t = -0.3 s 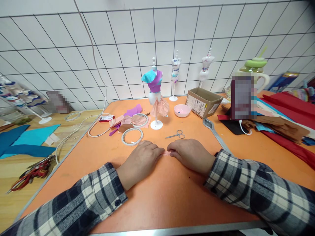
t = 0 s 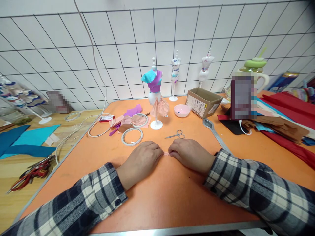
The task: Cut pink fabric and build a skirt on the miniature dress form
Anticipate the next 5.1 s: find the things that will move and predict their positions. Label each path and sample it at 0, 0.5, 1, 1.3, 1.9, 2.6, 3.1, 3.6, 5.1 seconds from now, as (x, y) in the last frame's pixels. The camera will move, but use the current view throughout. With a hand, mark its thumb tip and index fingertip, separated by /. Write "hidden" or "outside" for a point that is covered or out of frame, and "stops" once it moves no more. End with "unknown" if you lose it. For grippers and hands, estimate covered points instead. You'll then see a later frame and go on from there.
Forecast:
pleated pink fabric piece: (166, 154) (164, 154) (161, 153) (165, 155) (166, 155) (174, 147) (172, 143) (166, 136) (175, 150)
left hand: (161, 155)/(162, 157) (160, 151)/(162, 148) (158, 146)/(159, 141) (166, 155)/(165, 153) (162, 153)/(163, 158) (170, 148)/(173, 152) (170, 144)/(173, 148) (167, 136)/(167, 139) (167, 146)/(172, 150)
right hand: (172, 152)/(172, 156) (175, 149)/(176, 152) (176, 149)/(175, 151) (170, 155)/(170, 156) (170, 149)/(168, 150) (179, 135)/(180, 137) (181, 125)/(179, 128) (171, 137)/(170, 139) (173, 146)/(172, 148)

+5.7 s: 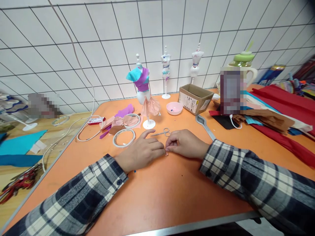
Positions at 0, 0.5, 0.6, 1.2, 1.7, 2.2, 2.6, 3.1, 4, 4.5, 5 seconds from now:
pleated pink fabric piece: (166, 153) (160, 144) (159, 141) (166, 155) (165, 150) (164, 147) (164, 142) (164, 142) (155, 150) (153, 153) (153, 149)
left hand: (159, 151)/(166, 155) (158, 143)/(159, 145) (158, 140)/(159, 141) (161, 152)/(166, 154) (163, 149)/(164, 150) (161, 147)/(161, 151) (159, 144)/(161, 144) (158, 144)/(162, 144) (163, 142)/(162, 148) (163, 146)/(162, 151) (162, 141)/(160, 148)
right hand: (168, 148)/(167, 149) (165, 144)/(165, 146) (164, 142)/(162, 142) (165, 150)/(165, 152) (167, 145)/(167, 147) (167, 145)/(168, 147) (165, 138)/(164, 134) (164, 142)/(165, 141) (168, 144)/(159, 138) (165, 147)/(164, 147) (162, 143)/(162, 141)

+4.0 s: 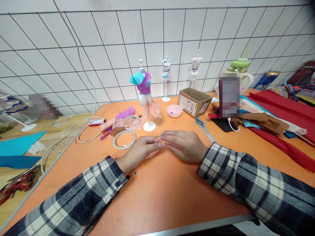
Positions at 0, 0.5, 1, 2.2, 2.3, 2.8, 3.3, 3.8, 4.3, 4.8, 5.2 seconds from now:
pleated pink fabric piece: (156, 151) (154, 154) (154, 150) (162, 145) (163, 145) (165, 150) (162, 144) (163, 134) (164, 110) (158, 120) (155, 117)
miniature dress form with purple and teal bodice: (145, 96) (145, 96) (145, 96) (145, 96) (145, 96) (145, 96) (145, 96) (145, 96) (148, 97) (151, 100) (152, 101)
left hand: (164, 144)/(162, 149) (164, 148)/(163, 152) (163, 143)/(161, 150) (161, 139)/(159, 138) (161, 139)/(159, 138) (167, 144)/(160, 134) (169, 149)/(162, 131) (142, 102)/(130, 94) (150, 95)/(152, 94) (156, 109)/(157, 98) (160, 118)/(158, 103)
right hand: (168, 146)/(160, 140) (165, 149)/(164, 149) (163, 144)/(163, 142) (166, 141)/(162, 134) (166, 140)/(162, 133) (163, 143)/(163, 142) (166, 135)/(167, 136) (167, 127)/(167, 127) (164, 101)/(165, 102) (161, 111)/(162, 111) (160, 111)/(161, 111)

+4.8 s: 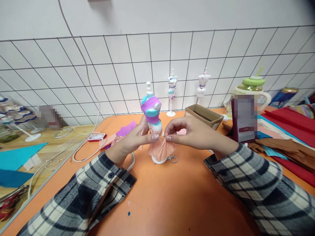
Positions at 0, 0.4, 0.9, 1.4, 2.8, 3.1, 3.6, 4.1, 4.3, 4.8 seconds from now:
pleated pink fabric piece: (161, 149) (159, 144) (160, 147) (161, 144) (169, 149) (165, 145) (166, 148) (166, 145) (167, 149) (162, 140)
miniature dress form with purple and teal bodice: (155, 125) (155, 125) (156, 126) (156, 124) (161, 126) stops
left hand: (160, 137)/(162, 121) (164, 147)/(162, 126) (163, 147)/(163, 121) (167, 147)/(165, 117) (170, 149)/(168, 117) (163, 146)/(167, 122) (162, 148)/(166, 124) (165, 147)/(165, 120) (166, 149)/(165, 120) (169, 141)/(164, 123)
right hand: (166, 138)/(167, 137) (165, 137)/(166, 136) (163, 138)/(165, 137) (162, 135)/(165, 135) (165, 136)/(164, 121) (164, 137)/(166, 126) (166, 141)/(164, 129) (164, 139)/(165, 126) (163, 139)/(165, 126) (165, 137)/(173, 133)

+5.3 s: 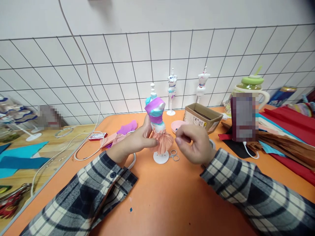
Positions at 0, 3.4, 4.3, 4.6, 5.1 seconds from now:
pleated pink fabric piece: (164, 140) (155, 134) stops
miniature dress form with purple and teal bodice: (157, 124) (151, 118) stops
white tape roll: (126, 161) (126, 161) (143, 185) (137, 178) (136, 179)
left hand: (160, 142)/(162, 128) (124, 191)/(125, 180) (141, 198)/(143, 183) (145, 190)/(145, 188) (141, 188)/(143, 189)
right hand: (175, 140)/(178, 144) (162, 179)/(161, 179) (154, 187)/(153, 185) (159, 183)/(157, 184) (156, 192)/(157, 193)

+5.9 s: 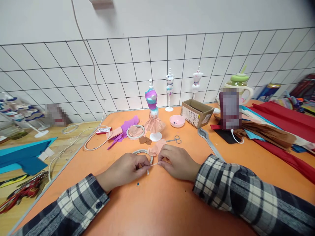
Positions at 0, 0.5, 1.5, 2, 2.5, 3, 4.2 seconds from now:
white tape roll: (142, 159) (124, 144) (125, 148) (128, 148) (127, 144) stops
flat pink fabric scrap: (158, 147) (155, 151) (150, 152) (138, 151) (137, 139) stops
short strip of white tape: (155, 165) hidden hidden hidden (154, 160) (159, 153) (159, 155)
left hand: (147, 166)/(147, 170) (131, 145)/(131, 140) (127, 155)/(127, 155) (127, 155)/(130, 157) (135, 150)/(140, 142) (158, 152)/(157, 156) (157, 155)/(156, 158)
right hand: (160, 162)/(161, 162) (165, 157)/(156, 148) (156, 161)/(148, 143) (145, 153)/(141, 135) (161, 165)/(160, 163) (165, 155)/(161, 155) (165, 156)/(161, 150)

